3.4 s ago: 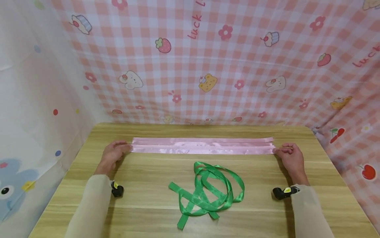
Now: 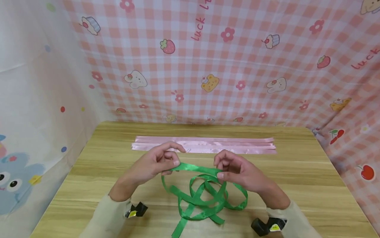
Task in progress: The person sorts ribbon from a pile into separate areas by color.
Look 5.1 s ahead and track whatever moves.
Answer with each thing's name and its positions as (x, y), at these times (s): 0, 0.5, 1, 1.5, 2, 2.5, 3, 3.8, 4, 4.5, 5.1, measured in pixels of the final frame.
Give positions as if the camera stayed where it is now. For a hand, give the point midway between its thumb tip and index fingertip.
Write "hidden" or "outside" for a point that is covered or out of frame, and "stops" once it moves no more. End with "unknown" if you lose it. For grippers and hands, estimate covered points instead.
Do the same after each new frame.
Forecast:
green satin ribbon: (199, 169) (197, 163) (202, 164) (205, 165) (205, 164) (205, 166) stops
left hand: (181, 156) (143, 154) (133, 155) (132, 155) (134, 156) (136, 157) (137, 156) (134, 154) (133, 153) (158, 156) (191, 169)
right hand: (215, 169) (247, 158) (268, 158) (278, 160) (275, 161) (271, 163) (272, 162) (272, 163) (272, 163) (259, 162) (219, 175)

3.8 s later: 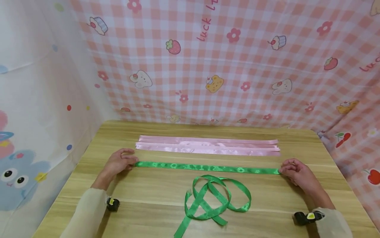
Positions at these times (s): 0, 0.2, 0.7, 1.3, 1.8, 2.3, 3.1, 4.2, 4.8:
green satin ribbon: (218, 182) (218, 182) (218, 182) (218, 182) (214, 181) (213, 174) (212, 170) (219, 164) (213, 164)
left hand: (138, 153) (137, 152) (161, 156) (195, 170) (206, 171) (214, 172) (196, 155) (158, 155) (137, 152)
right hand: (276, 165) (276, 165) (263, 164) (223, 176) (219, 177) (216, 169) (233, 165) (259, 161) (274, 163)

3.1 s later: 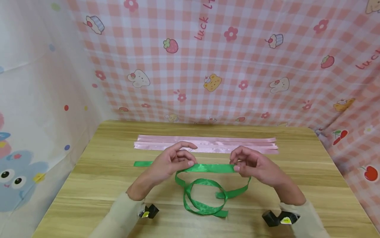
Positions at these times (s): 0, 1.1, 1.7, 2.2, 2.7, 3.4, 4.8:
green satin ribbon: (211, 169) (217, 163) (211, 163) (208, 162) (208, 165) (207, 170) (207, 172)
left hand: (194, 154) (157, 154) (135, 152) (129, 151) (129, 154) (132, 157) (136, 161)
right hand: (231, 164) (257, 159) (272, 161) (284, 160) (284, 163) (278, 167) (275, 167)

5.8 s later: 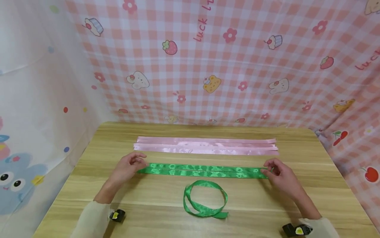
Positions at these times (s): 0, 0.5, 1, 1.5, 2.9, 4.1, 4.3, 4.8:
green satin ribbon: (205, 199) (205, 199) (205, 198) (206, 195) (207, 171) (210, 172) (207, 172) (205, 172)
left hand: (149, 159) (185, 172) (196, 183) (194, 178) (166, 159) (139, 162) (133, 161) (128, 160)
right hand: (259, 167) (222, 179) (215, 184) (219, 180) (235, 169) (256, 168) (261, 170) (274, 168)

